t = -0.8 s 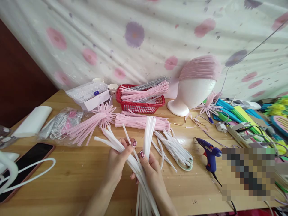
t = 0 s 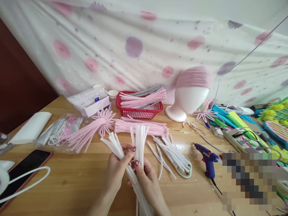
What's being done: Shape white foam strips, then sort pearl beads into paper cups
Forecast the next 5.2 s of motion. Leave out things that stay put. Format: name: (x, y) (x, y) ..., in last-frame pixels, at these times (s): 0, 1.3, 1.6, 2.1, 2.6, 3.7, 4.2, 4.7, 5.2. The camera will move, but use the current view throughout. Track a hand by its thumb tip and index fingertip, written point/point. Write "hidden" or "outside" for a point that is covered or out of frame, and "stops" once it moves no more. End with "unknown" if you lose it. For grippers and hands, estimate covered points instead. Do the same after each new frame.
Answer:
bundle of white fuzzy strips: (140, 171) (139, 163) (145, 164) (171, 149) (145, 96) (142, 102) stops
loose bunch of white fuzzy strips: (130, 172) (124, 170) (123, 170) (81, 150) (96, 156) (92, 156) (95, 163) stops
single white fuzzy strip: hidden hidden hidden hidden (115, 167) (148, 142) (146, 169) (165, 182) (158, 176)
left hand: (135, 146)/(131, 149) (121, 143)/(118, 158) (114, 142)/(113, 157) (59, 140)/(50, 149) (79, 144)/(74, 154) (88, 148)/(83, 148) (97, 165)/(93, 157) unknown
right hand: (136, 160)/(131, 164) (127, 166)/(126, 162) (133, 158)/(133, 162) (158, 152)/(159, 158) (144, 84)/(146, 80) (155, 152)/(151, 157) (146, 159)/(134, 161) (159, 181)/(152, 182) (172, 176)/(162, 191)

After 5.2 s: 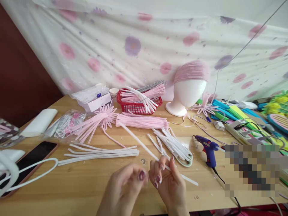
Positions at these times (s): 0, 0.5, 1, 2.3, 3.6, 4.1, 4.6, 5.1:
single white fuzzy strip: (158, 160) (138, 184) (143, 170) (144, 176) (146, 162) (146, 162) (148, 159) (151, 161)
right hand: (170, 158)/(162, 173) (161, 169)/(154, 191) (142, 171)/(151, 196) (142, 176)/(152, 196) (162, 175)/(157, 192) (158, 181)/(155, 189) (158, 177)/(156, 180) (159, 178)/(161, 182)

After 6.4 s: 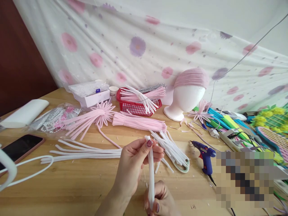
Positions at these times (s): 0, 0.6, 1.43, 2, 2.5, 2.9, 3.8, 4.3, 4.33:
loose bunch of white fuzzy strips: (86, 152) (86, 152) (86, 152) (86, 152) (86, 152) (85, 159) (85, 163) stops
single white fuzzy strip: (151, 173) (146, 172) (156, 176) (166, 144) (166, 145) (166, 145) hidden hidden hidden
single white fuzzy strip: hidden hidden hidden hidden hidden (91, 149) (87, 154) (93, 154) (92, 154)
left hand: (153, 140)/(155, 144) (146, 138)/(147, 140) (111, 130)/(107, 129) (94, 152)/(97, 148) (100, 153)/(101, 154) (98, 149)/(102, 146) (99, 150)/(100, 152) (105, 145)/(107, 145) (104, 146)/(107, 144)
right hand: (154, 207)/(145, 213) (149, 192)/(144, 204) (163, 191)/(167, 208) (176, 151)/(175, 154) (181, 162)/(178, 166) (174, 161)/(172, 158) (182, 161)/(180, 161) (184, 172)/(178, 182) (182, 172)/(176, 182)

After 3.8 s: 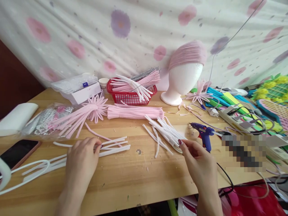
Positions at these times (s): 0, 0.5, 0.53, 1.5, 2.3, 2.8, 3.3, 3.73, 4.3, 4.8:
single white fuzzy strip: (86, 149) (89, 149) (89, 149) (119, 153) (138, 186) (140, 182) (141, 184) (143, 185) (144, 186) (141, 185)
left hand: (97, 144)/(99, 147) (100, 140)/(103, 138) (100, 140)/(104, 138) (106, 158)/(114, 152) (111, 143)/(118, 144) (136, 153)/(141, 154) (141, 156)/(146, 155) (142, 158)/(148, 160) (143, 157)/(150, 163) (140, 152)/(145, 161)
right hand: (180, 143)/(179, 144) (181, 154)/(176, 164) (179, 154)/(174, 164) (161, 139)/(162, 141) (164, 149)/(161, 150) (139, 162)/(142, 168) (140, 164)/(138, 165) (139, 168)/(140, 170) (140, 166)/(143, 171) (138, 162)/(138, 164)

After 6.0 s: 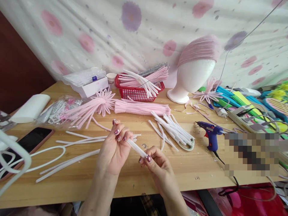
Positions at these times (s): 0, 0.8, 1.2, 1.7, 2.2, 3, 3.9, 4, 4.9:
single white fuzzy strip: (132, 143) (141, 140) (143, 141) (144, 147) (143, 148) (138, 149) (150, 144) (158, 134) hidden
left hand: (116, 125)/(115, 124) (127, 118)/(129, 121) (131, 118)/(134, 124) (136, 121)/(136, 128) (136, 123)/(137, 129) (128, 124)/(129, 132) (81, 124)/(78, 144) (91, 132)/(88, 151) (104, 141)/(103, 142)
right hand: (146, 156)/(147, 160) (152, 155)/(155, 160) (154, 156)/(156, 161) (149, 169)/(142, 176) (144, 168)/(139, 179) (143, 173)/(145, 184) (162, 158)/(166, 171) (169, 149)/(174, 163) (169, 145)/(167, 149)

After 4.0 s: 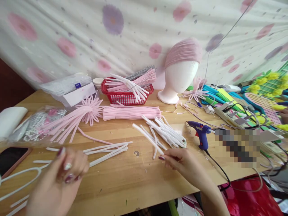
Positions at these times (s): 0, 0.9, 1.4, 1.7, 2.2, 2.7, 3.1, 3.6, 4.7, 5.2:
single white fuzzy strip: hidden (86, 157) (82, 156) (83, 155) (105, 160) (123, 170) (124, 172) (129, 179) (131, 177) (131, 175)
left hand: (70, 150)/(68, 173) (91, 154)/(91, 155) (87, 152)/(93, 146) (89, 155)/(98, 147) (105, 160)/(114, 157) (110, 178)/(116, 179) (78, 163)/(90, 167) (123, 158)/(133, 159) (128, 158)/(139, 162) (128, 157)/(139, 169)
right hand: (161, 155)/(167, 169) (161, 150)/(160, 154) (147, 162)/(147, 171) (141, 167)/(140, 175) (132, 159)/(130, 152) (151, 149)/(151, 152) (157, 149)/(151, 149) (133, 170)/(131, 187) (129, 171)/(134, 188) (130, 171)/(135, 187)

